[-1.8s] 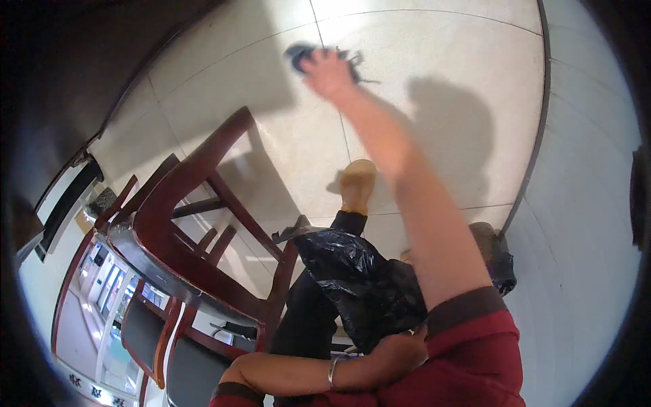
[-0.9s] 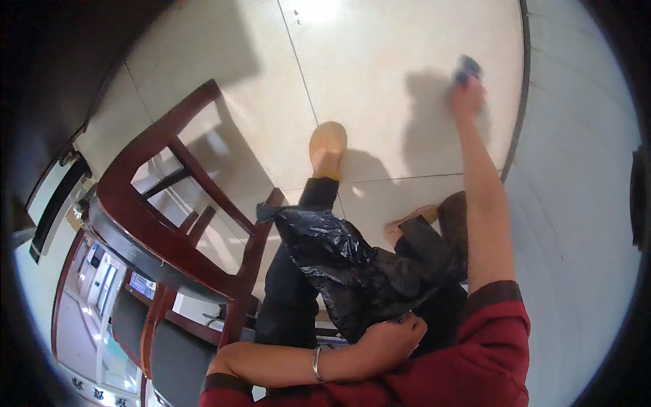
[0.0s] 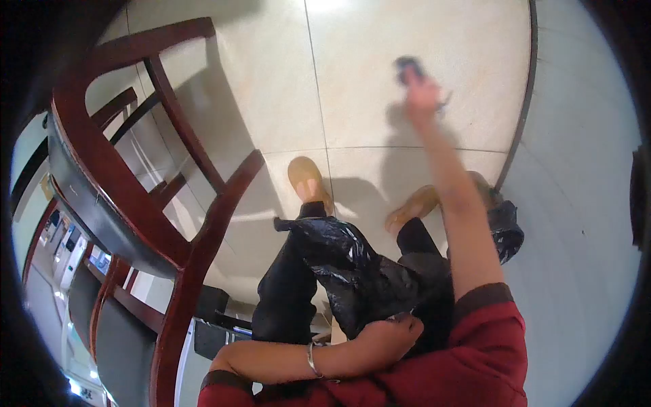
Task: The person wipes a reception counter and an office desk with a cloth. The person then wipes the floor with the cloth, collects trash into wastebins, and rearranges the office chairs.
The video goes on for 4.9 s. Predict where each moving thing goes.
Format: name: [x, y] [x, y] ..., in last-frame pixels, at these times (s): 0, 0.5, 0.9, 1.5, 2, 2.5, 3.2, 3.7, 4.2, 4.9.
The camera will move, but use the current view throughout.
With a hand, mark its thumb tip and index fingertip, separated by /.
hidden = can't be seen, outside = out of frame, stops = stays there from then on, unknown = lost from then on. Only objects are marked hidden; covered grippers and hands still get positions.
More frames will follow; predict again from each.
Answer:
dark blue cloth: [411, 73] [389, 162] [283, 97] [257, 76] [373, 158] [489, 277] [425, 163] [328, 133] [291, 161] [386, 252]
black plastic garbage bag: [351, 273] [327, 278] [313, 272] [299, 269] [328, 276] [341, 282] [330, 292] [312, 294] [309, 290] [328, 292]
left hand: [408, 337]/[412, 321] [381, 344]/[385, 329] [364, 347]/[369, 336] [352, 335]/[359, 318] [384, 330]/[382, 317] [388, 323]/[384, 313] [375, 331]/[373, 322] [354, 336]/[356, 324] [354, 335]/[352, 324] [369, 330]/[366, 319]
right hand: [418, 88]/[414, 72] [380, 164]/[393, 159] [288, 107]/[297, 89] [260, 95]/[252, 82] [378, 170]/[374, 160] [485, 278]/[490, 272] [414, 171]/[424, 165] [331, 137]/[335, 124] [298, 181]/[286, 166] [387, 263]/[393, 252]

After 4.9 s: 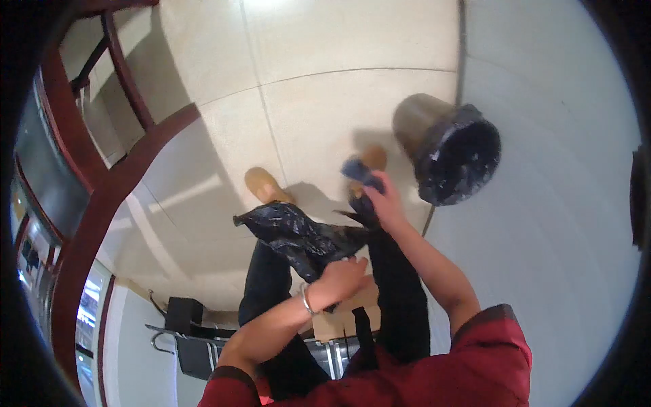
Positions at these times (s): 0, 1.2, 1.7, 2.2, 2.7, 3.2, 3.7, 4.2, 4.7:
dark blue cloth: [362, 175] [451, 61] [427, 141] [398, 101] [400, 95] [352, 134] [361, 118] [333, 120] [358, 128]
black plastic garbage bag: [303, 239] [339, 226] [342, 213] [348, 213] [342, 214] [337, 206] [337, 215] [343, 214] [339, 232]
metal wastebin with black liner: [450, 150] [291, 149] [271, 143] [270, 144] [261, 146] [245, 155] [236, 168] [241, 166] [260, 151]
left hand: [367, 279]/[359, 266] [284, 229]/[281, 226] [268, 227]/[271, 216] [271, 224]/[273, 213] [263, 228]/[266, 221] [249, 234]/[257, 231] [242, 243]/[249, 240] [252, 253]/[252, 247] [263, 238]/[261, 233]
right hand: [366, 187]/[371, 174] [454, 77]/[454, 63] [419, 153]/[421, 143] [395, 105]/[404, 99] [402, 106]/[398, 97] [354, 151]/[353, 138] [364, 127]/[374, 112] [334, 133]/[328, 121] [326, 170]/[318, 166]

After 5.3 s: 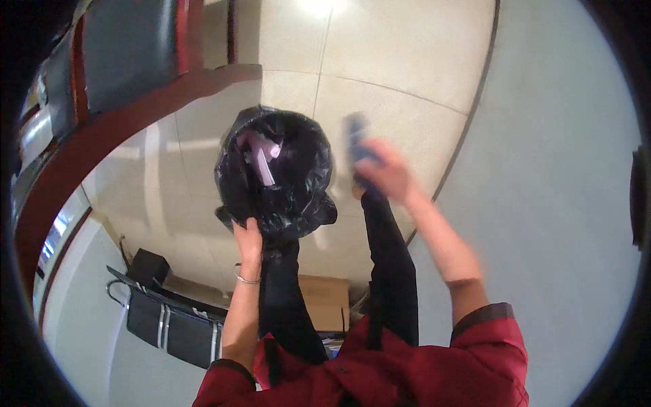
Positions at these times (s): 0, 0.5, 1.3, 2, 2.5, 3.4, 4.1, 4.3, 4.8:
dark blue cloth: [361, 155] [300, 267] [133, 327] [52, 270] [34, 208] [37, 110] [63, 78] [65, 81] hidden
black plastic garbage bag: [310, 219] [301, 269] [186, 317] [93, 282] [47, 222] [32, 131] hidden [36, 132] [64, 130]
metal wastebin with black liner: [275, 173] [245, 239] [143, 289] [71, 251] [31, 195] hidden [64, 55] [67, 56] hidden
brown cardboard box: hidden hidden hidden hidden hidden hidden hidden [35, 126] [60, 125]
left hand: [249, 217]/[240, 208] [248, 279]/[239, 268] [164, 311]/[165, 304] [84, 270]/[85, 264] [42, 211]/[44, 208] unknown
right hand: [368, 158]/[365, 142] [302, 277]/[300, 255] [133, 331]/[130, 320] [49, 268]/[51, 268] [34, 208]/[32, 199] unknown

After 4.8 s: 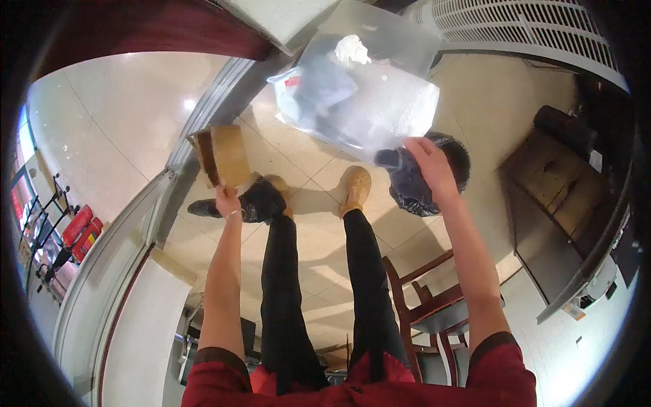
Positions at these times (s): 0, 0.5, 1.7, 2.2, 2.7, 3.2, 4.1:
dark blue cloth: [405, 171] [385, 161] [422, 214] [435, 215] [417, 240] [400, 167] [345, 178]
black plastic garbage bag: [254, 201] [218, 162] [321, 162] [297, 147] [280, 149] [255, 237] [257, 175]
clear plastic sleeve: [364, 81] [365, 78] [441, 95] [460, 97] [376, 147] [239, 198] [268, 130]
white sheet: [392, 107] [392, 107] [392, 107] [392, 107] [390, 107] [389, 108] [347, 95]
left hand: [228, 185]/[227, 183] [290, 118]/[286, 103] [320, 139]/[315, 126] [345, 119]/[334, 93] [311, 157]/[321, 149] [212, 233]/[212, 219] [335, 140]/[311, 114]
right hand: [409, 143]/[407, 145] [388, 137]/[391, 142] [443, 202]/[444, 199] [455, 201]/[451, 186] [419, 216]/[411, 205] [403, 151]/[418, 129] [352, 165]/[346, 133]

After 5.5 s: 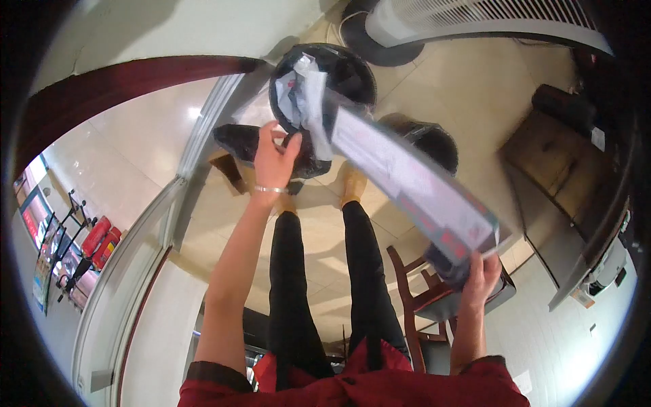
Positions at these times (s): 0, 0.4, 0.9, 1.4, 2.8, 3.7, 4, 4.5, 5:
dark blue cloth: [448, 265] [366, 298] [281, 285] [215, 246] [251, 234] [221, 223] [263, 227] [284, 224] [307, 241]
black plastic garbage bag: [254, 148] [278, 192] [212, 219] [230, 266] [200, 202] [205, 202] [238, 201] [250, 230] [274, 229]
white sheet: [317, 107] [317, 107] [317, 107] [317, 107] [317, 107] [317, 107] [317, 107] [317, 107] [317, 85]
long white and grey product box: [412, 183] [353, 257] [250, 250] [189, 223] [202, 205] [196, 196] [213, 184] [215, 190] [215, 190]
left hand: [296, 140]/[278, 127] [341, 265]/[337, 216] [255, 259]/[228, 232] [246, 275]/[234, 263] [224, 195]/[220, 190] [225, 194]/[219, 190] [226, 191]/[222, 193] [281, 213]/[286, 204] [304, 227]/[303, 222]
right hand: [474, 250]/[473, 251] [384, 283]/[388, 282] [281, 269]/[294, 271] [216, 230]/[227, 231] [254, 218]/[257, 219] [222, 213]/[235, 213] [258, 217]/[267, 212] [289, 228]/[298, 203] [317, 119]/[311, 100]

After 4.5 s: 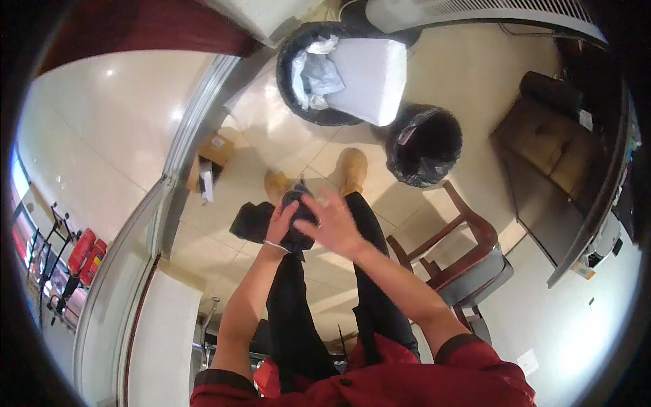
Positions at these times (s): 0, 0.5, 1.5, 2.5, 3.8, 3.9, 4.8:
dark blue cloth: [299, 214] [324, 231] [342, 235] [342, 246] [335, 246] [338, 243] [336, 253]
black plastic garbage bag: [259, 224] [285, 221] [303, 231] [304, 246] [297, 246] [299, 245] [295, 249]
metal wastebin with black liner: [422, 146] [422, 146] [422, 146] [386, 137] [398, 99] [401, 105] [423, 140]
white sheet: [368, 79] [327, 63] [320, 71] stops
left hand: [294, 202]/[297, 192] [319, 216]/[317, 211] [340, 224]/[335, 221] [338, 232]/[337, 231] [324, 227]/[326, 226] [328, 228]/[329, 227] [331, 240]/[328, 237]
right hand: [306, 217]/[314, 188] [329, 98]/[322, 78] [416, 184]/[421, 171] [383, 173]/[368, 163] [334, 134]/[339, 132] [331, 138]/[337, 135] [433, 203]/[430, 202]

